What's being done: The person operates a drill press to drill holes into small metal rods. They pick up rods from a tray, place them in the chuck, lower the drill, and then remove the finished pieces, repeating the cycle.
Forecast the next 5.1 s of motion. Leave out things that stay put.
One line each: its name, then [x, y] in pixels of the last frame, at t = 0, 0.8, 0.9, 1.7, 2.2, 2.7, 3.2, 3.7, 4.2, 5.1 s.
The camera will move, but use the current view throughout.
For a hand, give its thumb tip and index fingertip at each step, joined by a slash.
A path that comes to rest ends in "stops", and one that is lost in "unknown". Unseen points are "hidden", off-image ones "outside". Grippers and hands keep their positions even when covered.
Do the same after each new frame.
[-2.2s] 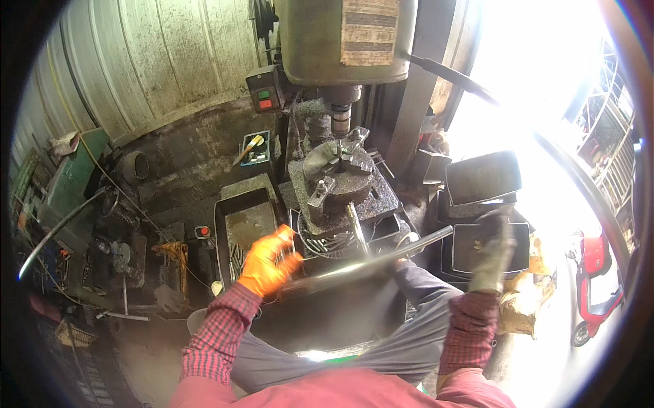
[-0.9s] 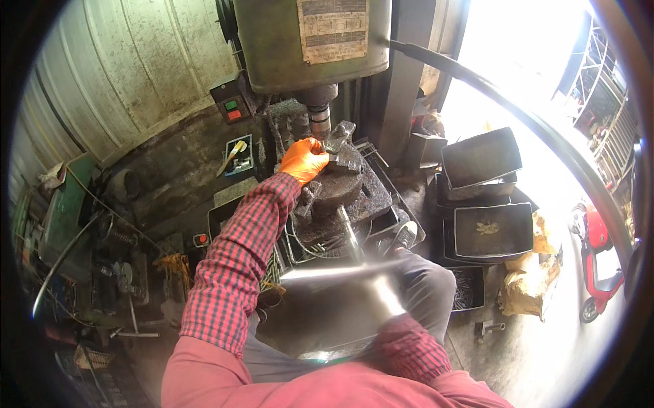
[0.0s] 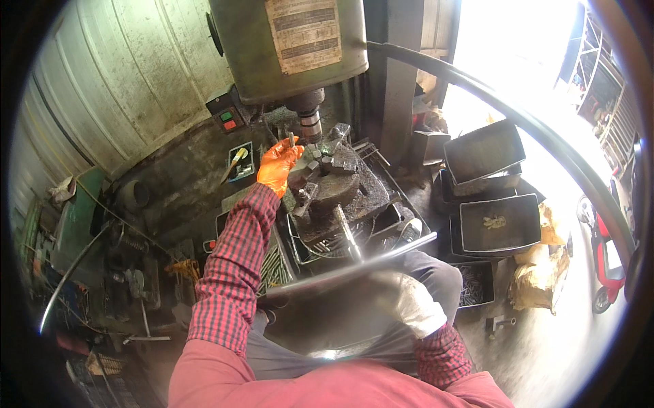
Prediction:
small wooden-handled brush: [234, 163] [234, 163] [234, 163] [234, 163] [234, 163] [234, 166] [233, 171] [292, 163] [234, 157] [235, 163]
small metal rod: [292, 142] [318, 153] stops
left hand: [298, 148]/[296, 143] [319, 157]/[317, 158] [321, 158]/[320, 158] [323, 158]/[322, 157] [319, 157]/[316, 149] [229, 175]/[221, 166] [221, 172]/[219, 169] [263, 174]/[268, 167] [221, 165]/[224, 162] [222, 226]/[213, 218]
right hand: [377, 301]/[376, 277] [379, 286]/[389, 257] [360, 281]/[370, 256] [334, 267]/[314, 264] [392, 229]/[408, 219] [411, 222]/[424, 231] [409, 221]/[422, 230] [409, 224]/[417, 224] [408, 222]/[421, 234] [610, 196]/[609, 188]

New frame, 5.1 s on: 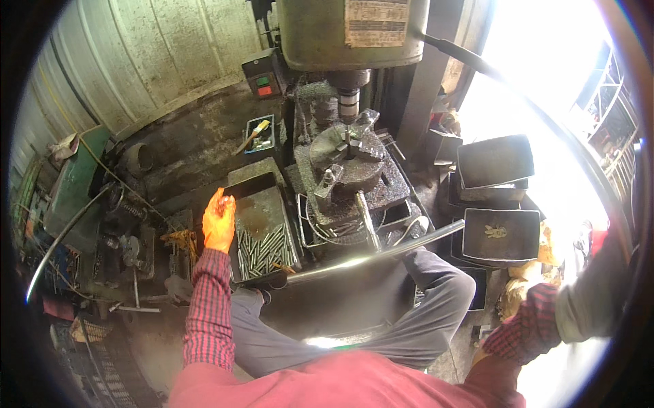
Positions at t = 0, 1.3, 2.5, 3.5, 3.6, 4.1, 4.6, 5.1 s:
long steel drill feed lever: [564, 135] [622, 244] [514, 165] [499, 172] [498, 172] [577, 228] [586, 234] [542, 174]
left hand: [232, 199]/[222, 189] [258, 214]/[251, 198] [270, 223]/[259, 205] [270, 224]/[258, 205] [270, 224]/[259, 206] [260, 217]/[254, 199] [259, 216]/[251, 198] [266, 221]/[257, 202]
right hand: [617, 226]/[617, 218] [590, 275]/[583, 294] [583, 296]/[578, 306] [574, 292]/[557, 309] [572, 292]/[554, 310] [570, 272]/[565, 296] [575, 281]/[566, 300] [604, 277]/[591, 297]

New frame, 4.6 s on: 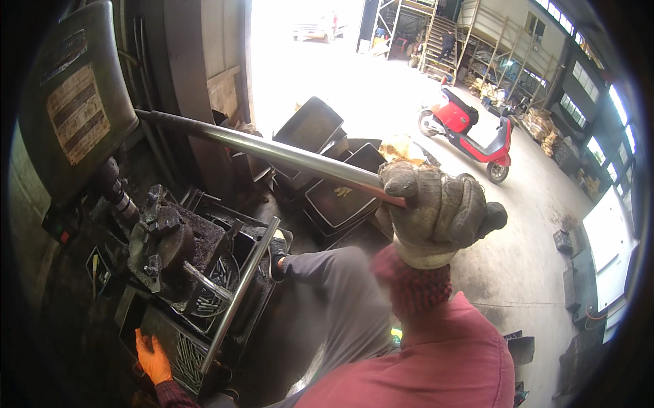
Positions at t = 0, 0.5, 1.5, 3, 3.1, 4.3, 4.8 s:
long steel drill feed lever: [281, 152] [247, 135] [246, 104] [220, 84] stops
small metal rod: [145, 229] [145, 229] [145, 229] [145, 229] [145, 229] [145, 227] [114, 285]
left hand: [153, 339]/[138, 329] [159, 339]/[141, 329] [159, 337]/[140, 329] [240, 332]/[233, 315] [245, 324]/[234, 307] [146, 225]/[146, 226] [105, 292]/[114, 287]
right hand: [402, 175]/[415, 195] [436, 139]/[442, 167] [457, 98]/[469, 119] [255, 198]/[239, 222] [235, 207]/[225, 231] [260, 334]/[241, 316] [291, 323]/[272, 310]

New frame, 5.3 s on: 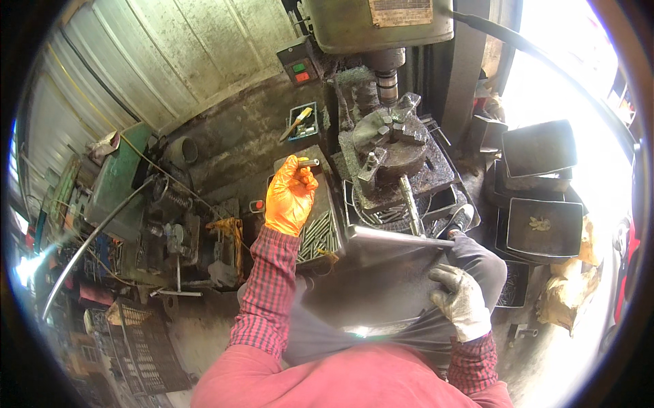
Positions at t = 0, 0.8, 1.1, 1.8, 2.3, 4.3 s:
T-shaped steel chuck handle: [414, 241] [414, 241] [414, 241] [414, 241] [414, 241] [417, 226]
left hand: [287, 159]/[298, 160] [353, 200]/[338, 191] [287, 205]/[281, 201] [323, 250]/[322, 247] [318, 247]/[314, 244] [359, 122]/[359, 120]
right hand: [434, 295]/[435, 275] [437, 297]/[435, 277] [419, 300]/[413, 283] [386, 298]/[381, 281] [391, 305]/[387, 288] [394, 289]/[393, 278]

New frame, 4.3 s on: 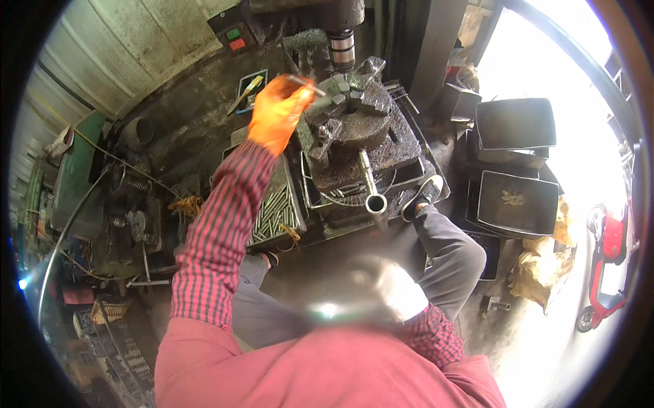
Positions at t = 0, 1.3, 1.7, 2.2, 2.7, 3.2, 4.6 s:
T-shaped steel chuck handle: [377, 209] [376, 225] [374, 211] [382, 227] stops
small wooden-handled brush: [245, 93] [245, 93] [245, 93] [247, 96] [245, 106] [311, 94] [243, 96]
small metal rod: [309, 86] [347, 85] [345, 86] [347, 92] stops
left hand: [309, 91]/[311, 89] [351, 95]/[348, 91] [340, 93]/[335, 78] [243, 106]/[234, 99] [232, 103]/[230, 107] [277, 104]/[285, 103] [246, 182]/[239, 172]
right hand: [354, 276]/[354, 262] [351, 232]/[339, 225] [407, 214]/[415, 191] [440, 185]/[453, 200] [443, 183]/[453, 199] [437, 188]/[450, 201] unknown

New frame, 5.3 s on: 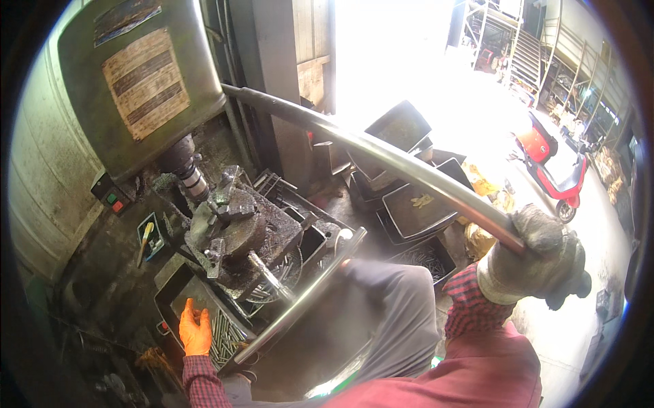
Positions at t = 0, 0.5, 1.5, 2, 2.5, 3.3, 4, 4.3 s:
long steel drill feed lever: [383, 153] [388, 164] [377, 142] [367, 148] [373, 143] [387, 133] [399, 114] [403, 100]
right hand: [565, 218]/[558, 231] [562, 234]/[556, 247] [536, 215]/[549, 233] [537, 227]/[535, 243] [542, 207]/[537, 236] [551, 178]/[547, 217] [556, 152]/[558, 199] [559, 137]/[566, 188]

